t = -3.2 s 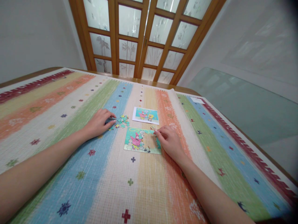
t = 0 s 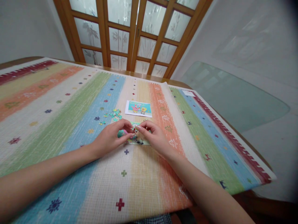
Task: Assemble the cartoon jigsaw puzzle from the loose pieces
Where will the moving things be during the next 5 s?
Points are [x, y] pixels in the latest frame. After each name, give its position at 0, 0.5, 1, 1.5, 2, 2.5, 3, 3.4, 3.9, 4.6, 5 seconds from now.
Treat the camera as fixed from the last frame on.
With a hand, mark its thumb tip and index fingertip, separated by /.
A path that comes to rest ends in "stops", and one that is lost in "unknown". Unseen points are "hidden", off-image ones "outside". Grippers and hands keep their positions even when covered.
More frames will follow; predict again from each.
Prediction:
small yellow jigsaw piece: [135, 129] [141, 135] stops
left hand: [133, 134]/[132, 131] [132, 148]/[140, 142] [133, 153]/[141, 142] [133, 153]/[141, 143] [133, 152]/[142, 143] [134, 152]/[143, 143] [134, 148]/[139, 141] [132, 141]/[135, 139] [133, 145]/[142, 140] stops
right hand: [137, 127]/[138, 131] [142, 134]/[143, 136] [141, 135]/[142, 137] [142, 137]/[141, 135] [143, 136]/[142, 135] [147, 131]/[146, 133] [151, 125]/[149, 124] [148, 122]/[146, 119] [148, 121]/[146, 120] [147, 121]/[148, 120] [147, 121]/[146, 120]

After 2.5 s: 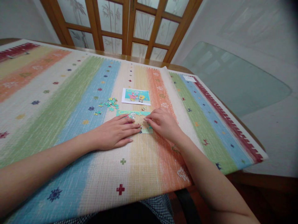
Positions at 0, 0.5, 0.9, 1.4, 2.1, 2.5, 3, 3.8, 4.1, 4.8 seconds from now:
yellow and black jigsaw piece: [144, 109] [144, 109] [144, 109] [144, 109] [145, 109] [145, 109] [147, 109] [140, 121] stops
left hand: [133, 141]/[142, 132] [132, 137]/[138, 129] [130, 131]/[133, 128] [131, 134]/[141, 129] stops
right hand: [145, 120]/[145, 121] [150, 113]/[147, 112] [147, 110]/[144, 107] [146, 109]/[144, 108] [145, 109]/[147, 109] [145, 109]/[144, 108] [147, 109]/[147, 108] [139, 119]/[140, 120] [139, 119]/[139, 121] [141, 120]/[138, 122]

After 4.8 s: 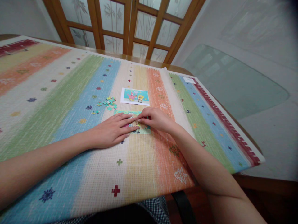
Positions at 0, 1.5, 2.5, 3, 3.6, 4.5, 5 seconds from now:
yellow and black jigsaw piece: [138, 122] [141, 112] [137, 121] [137, 122] [138, 122] stops
right hand: [139, 121]/[136, 122] [141, 110]/[143, 109] [138, 120]/[139, 120] [137, 119]/[137, 118] [142, 116]/[141, 117] [137, 119]/[137, 120] [141, 121]/[139, 122]

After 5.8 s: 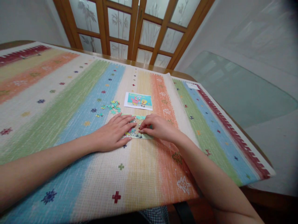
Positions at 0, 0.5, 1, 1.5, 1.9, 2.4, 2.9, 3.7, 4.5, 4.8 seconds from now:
turquoise patterned jigsaw piece: hidden hidden hidden [103, 111] [105, 112] [119, 117] [128, 130] [138, 121] [145, 127] [144, 128]
left hand: [131, 139]/[136, 125] [131, 139]/[137, 125] [98, 117]/[88, 112] [104, 118]/[96, 116] [106, 114]/[96, 116] [116, 119]/[112, 121] [120, 131]/[124, 131] [124, 131]/[130, 128] [125, 138]/[135, 130] [126, 138]/[135, 131]
right hand: [141, 130]/[140, 131] [141, 127]/[141, 128] [141, 127]/[141, 129] [142, 127]/[142, 129] [142, 127]/[142, 129] [141, 127]/[142, 129] [131, 130]/[133, 137] [140, 123]/[140, 126] [146, 125]/[149, 131] [143, 125]/[150, 133]

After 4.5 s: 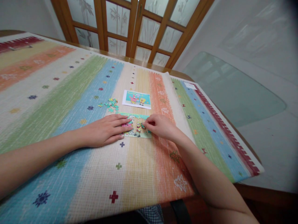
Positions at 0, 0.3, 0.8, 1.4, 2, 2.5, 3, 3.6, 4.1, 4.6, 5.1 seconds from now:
turquoise patterned jigsaw piece: [143, 126] [142, 126] [140, 125] [139, 123] [135, 124] [134, 125] [136, 126] [136, 124] [133, 122] [134, 129] [147, 125]
left hand: [123, 137]/[133, 128] [123, 137]/[133, 129] [123, 137]/[133, 128] [123, 136]/[133, 129] [122, 137]/[133, 131] [122, 137]/[132, 132] [123, 137]/[133, 129] [123, 136]/[134, 130] [122, 135]/[135, 129] [124, 138]/[134, 131] [130, 152]/[139, 138]
right hand: [144, 124]/[148, 130] [142, 124]/[149, 131] [140, 124]/[146, 128] [138, 121]/[143, 127] [136, 123]/[137, 127] [134, 125]/[137, 125] [136, 123]/[139, 127] [136, 120]/[138, 125] [133, 120]/[135, 123] [135, 127]/[136, 129] [147, 124]/[143, 124]

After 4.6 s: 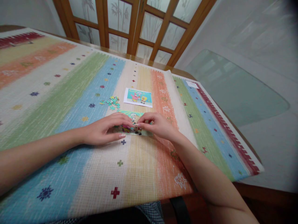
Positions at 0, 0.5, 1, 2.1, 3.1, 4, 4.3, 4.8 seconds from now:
turquoise patterned jigsaw piece: [136, 127] [148, 123] [145, 128] [143, 126] [144, 127] [144, 126] [148, 123] [146, 124]
left hand: [125, 136]/[135, 129] [131, 150]/[140, 136] [131, 151]/[141, 138] unknown
right hand: [136, 125]/[137, 127] [149, 122]/[144, 123] [144, 125]/[144, 127] [145, 126]/[142, 125] [145, 126]/[145, 128] [143, 124]/[146, 125] [145, 121]/[146, 121] [149, 124]/[145, 124]

